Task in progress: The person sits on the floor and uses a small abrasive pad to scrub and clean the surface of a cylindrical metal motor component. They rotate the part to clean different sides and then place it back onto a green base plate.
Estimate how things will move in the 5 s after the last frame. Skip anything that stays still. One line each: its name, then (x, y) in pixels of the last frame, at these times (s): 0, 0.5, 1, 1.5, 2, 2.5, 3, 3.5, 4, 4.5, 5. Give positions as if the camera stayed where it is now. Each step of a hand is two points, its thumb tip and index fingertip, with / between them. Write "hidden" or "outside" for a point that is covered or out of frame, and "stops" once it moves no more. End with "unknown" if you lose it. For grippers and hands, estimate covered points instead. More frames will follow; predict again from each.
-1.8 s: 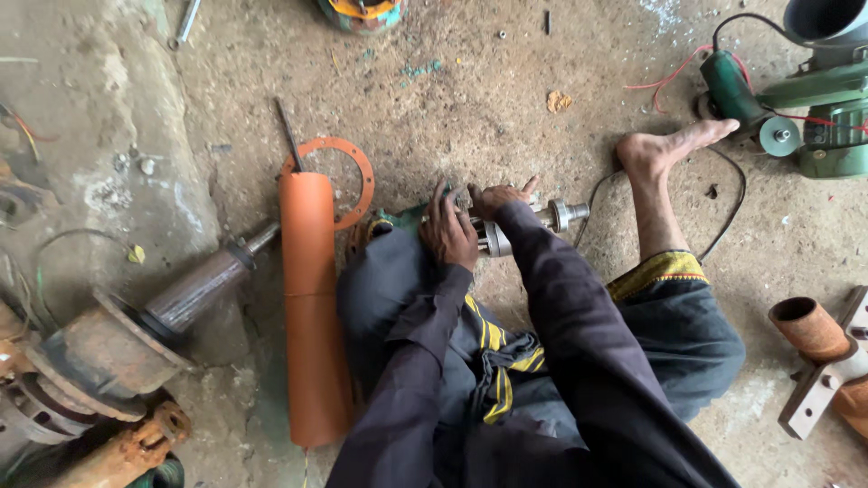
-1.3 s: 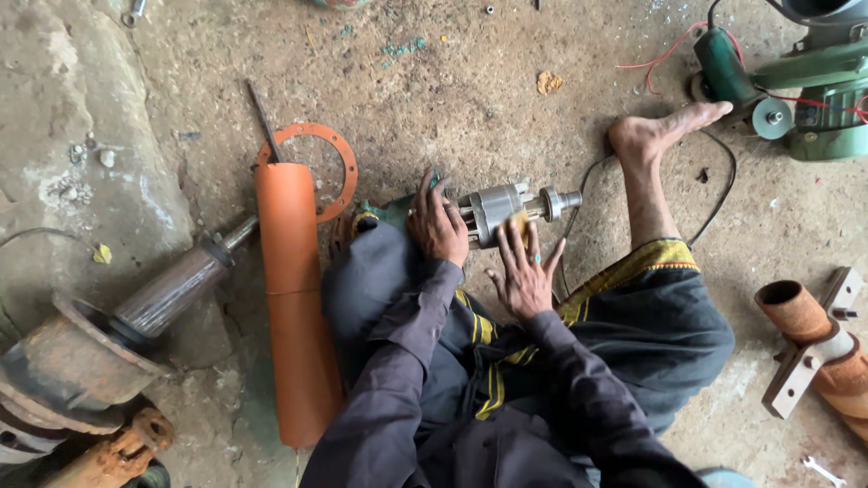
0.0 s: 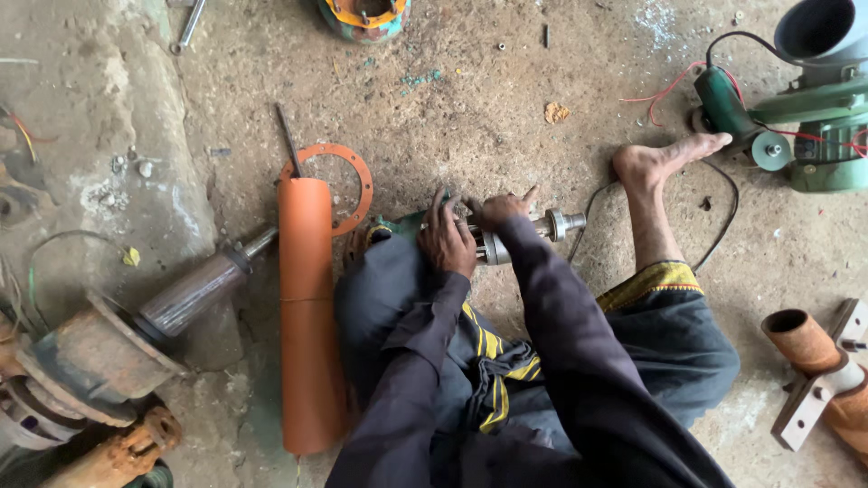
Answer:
small abrasive pad: hidden (500, 246) (492, 280) (492, 280) (518, 281) (504, 227) (500, 216) (498, 226) (496, 236) (494, 247) hidden
right hand: (469, 195)/(485, 215) (478, 265)/(487, 230) (502, 213)/(504, 197) (502, 283)/(519, 279) (539, 301)/(536, 297) (491, 264)/(502, 234) (472, 256)/(492, 213) (469, 212)/(485, 214) (476, 219)/(480, 198) (479, 291)/(488, 252) (479, 201)/(494, 213)

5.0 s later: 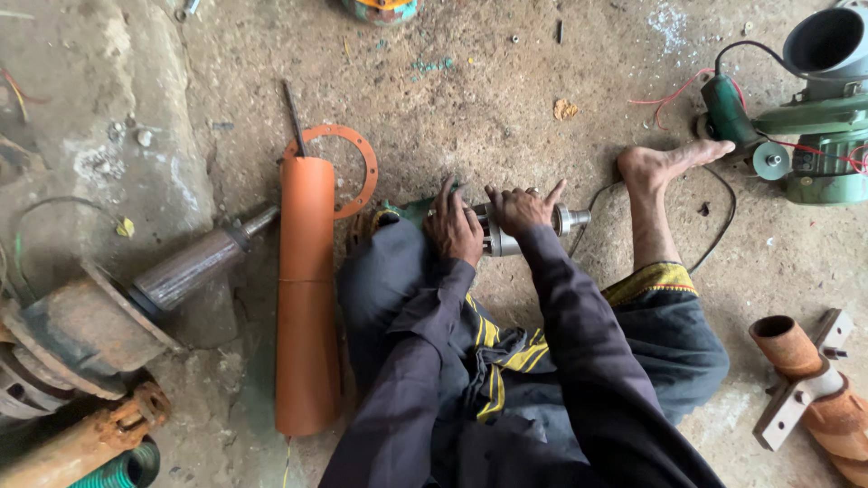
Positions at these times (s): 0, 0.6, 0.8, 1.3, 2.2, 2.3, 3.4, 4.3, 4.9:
left hand: (469, 211)/(464, 186) (470, 211)/(467, 187) (470, 212)/(466, 186) (468, 210)/(466, 186) (467, 210)/(464, 185) (466, 209)/(463, 184) (463, 189)/(453, 170) (481, 314)/(461, 308) (484, 283)/(439, 265)
right hand: (490, 192)/(503, 205) (484, 205)/(499, 193) (484, 204)/(498, 197) (482, 232)/(482, 202) (483, 208)/(489, 194) (481, 209)/(492, 205) (582, 281)/(567, 278) (526, 303)/(520, 303) (593, 228)/(576, 228)

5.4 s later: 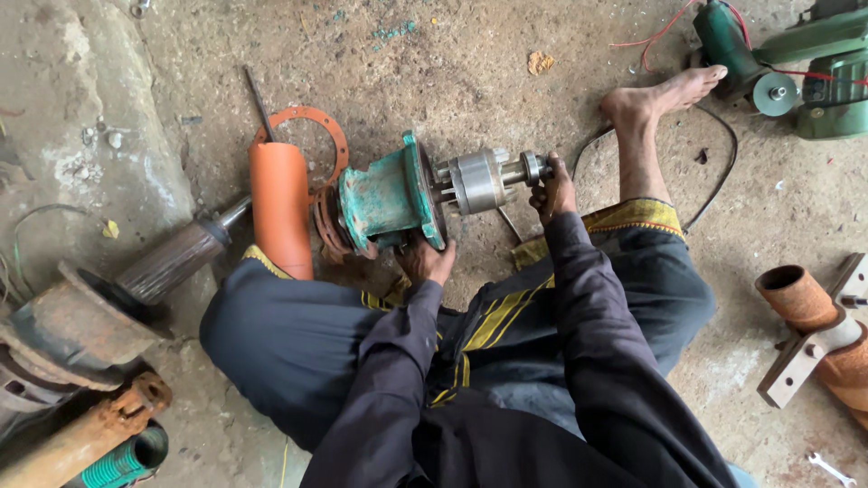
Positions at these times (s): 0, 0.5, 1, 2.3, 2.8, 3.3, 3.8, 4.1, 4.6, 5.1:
metal motor rotor with green housing: (438, 188) (448, 223) (447, 212) (450, 222) (449, 225) (449, 220) (453, 223) (461, 224) (446, 190) (429, 128)
small abrasive pad: hidden hidden hidden hidden hidden hidden (459, 323) (460, 322) (467, 283) (473, 248)
left hand: (453, 242)/(411, 224) (444, 268)/(424, 258) (452, 263)/(425, 246) (390, 267)/(349, 266) (389, 280)/(350, 273) (391, 272)/(352, 271) (399, 222)/(366, 204) (387, 202)/(377, 195) (384, 163)/(368, 168) (408, 105)/(389, 100)
right hand: (557, 156)/(543, 165) (573, 230)/(552, 232) (575, 197)/(554, 214) (451, 257)/(442, 262) (452, 252)/(437, 267) (455, 263)/(445, 274) (453, 277)/(462, 265) (453, 278)/(464, 263) (425, 217)/(442, 205) (423, 139)/(432, 133)

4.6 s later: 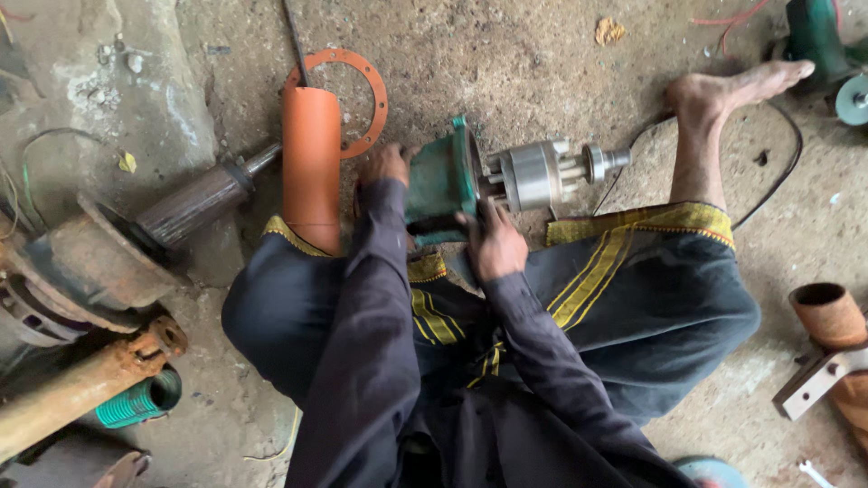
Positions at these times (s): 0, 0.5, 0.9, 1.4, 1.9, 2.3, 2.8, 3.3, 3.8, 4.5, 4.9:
metal motor rotor with green housing: (484, 182) (472, 110) (476, 113) (477, 113) (475, 138) (495, 161) (497, 196) (504, 190) (503, 181) (522, 191) (530, 188)
small abrasive pad: (498, 284) (507, 246) (513, 218) (550, 208) (586, 198) (614, 191) (618, 208) (617, 243) (603, 196) hidden hidden
left hand: (418, 144)/(399, 147) (453, 84)/(430, 74) (479, 152)/(449, 137) (505, 176)/(446, 141) (502, 194)/(450, 176) (491, 224)/(445, 182) (502, 259)/(462, 221) (484, 224)/(462, 184) (491, 175)/(484, 130) (514, 59)/(508, 30) (537, 73)/(526, 43)
right hand: (463, 213)/(480, 200) (465, 123)/(474, 116) (508, 174)/(520, 166) (576, 114)/(565, 121) (606, 60)/(590, 68) (638, 150)/(626, 149) (640, 171)/(627, 166) (633, 218)/(612, 224) (599, 204)/(601, 185) (526, 165)/(539, 145) (540, 167)/(547, 145)

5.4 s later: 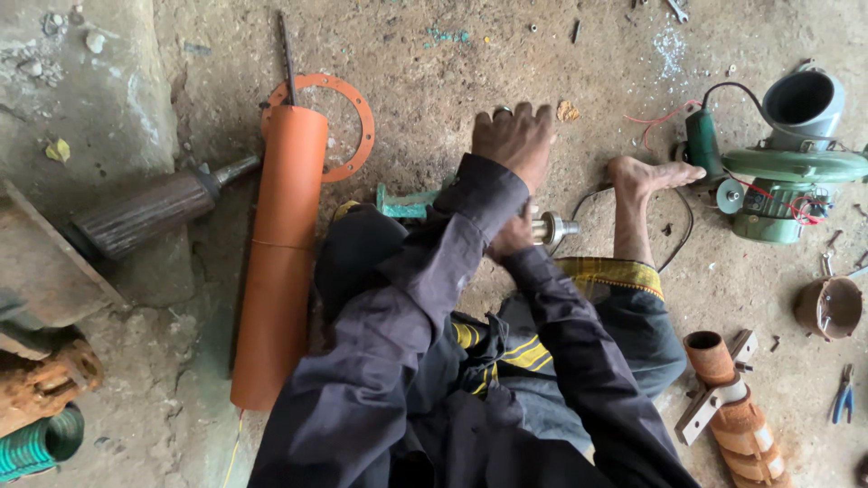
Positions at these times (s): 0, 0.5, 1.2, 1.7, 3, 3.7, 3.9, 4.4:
left hand: (545, 144)/(538, 114) (544, 151)/(541, 119) (545, 153)/(543, 121) (546, 156)/(544, 123) (550, 164)/(549, 126) (552, 170)/(547, 130) (562, 166)/(551, 126) (551, 172)/(548, 133)
right hand: (481, 215)/(485, 181) (488, 208)/(496, 182) (482, 210)/(493, 174) (509, 226)/(511, 200) (509, 221)/(514, 191) (493, 221)/(509, 189) (487, 215)/(500, 181) (491, 217)/(502, 187)

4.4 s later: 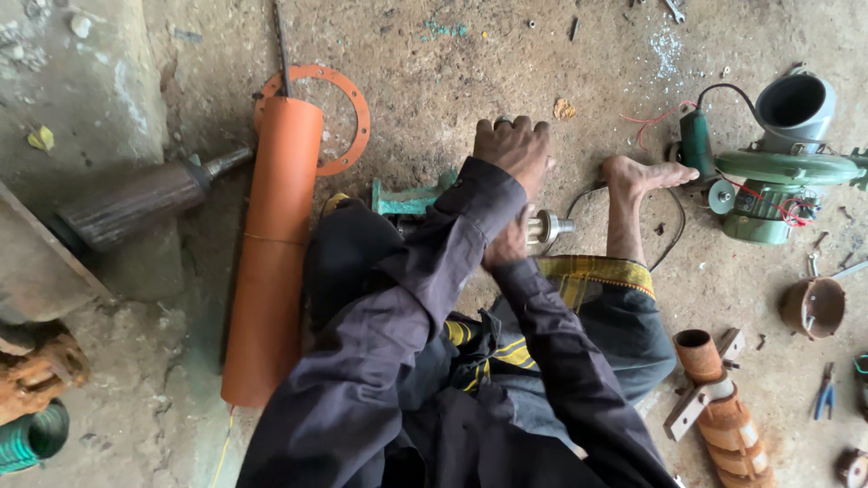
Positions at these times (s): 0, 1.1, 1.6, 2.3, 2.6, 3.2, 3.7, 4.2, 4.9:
right hand: (477, 215)/(488, 186) (488, 213)/(507, 185) (475, 208)/(490, 177) (481, 224)/(495, 186) (483, 216)/(491, 185) (482, 234)/(488, 202) (493, 222)/(496, 203) (501, 222)/(507, 216) (499, 223)/(498, 215)

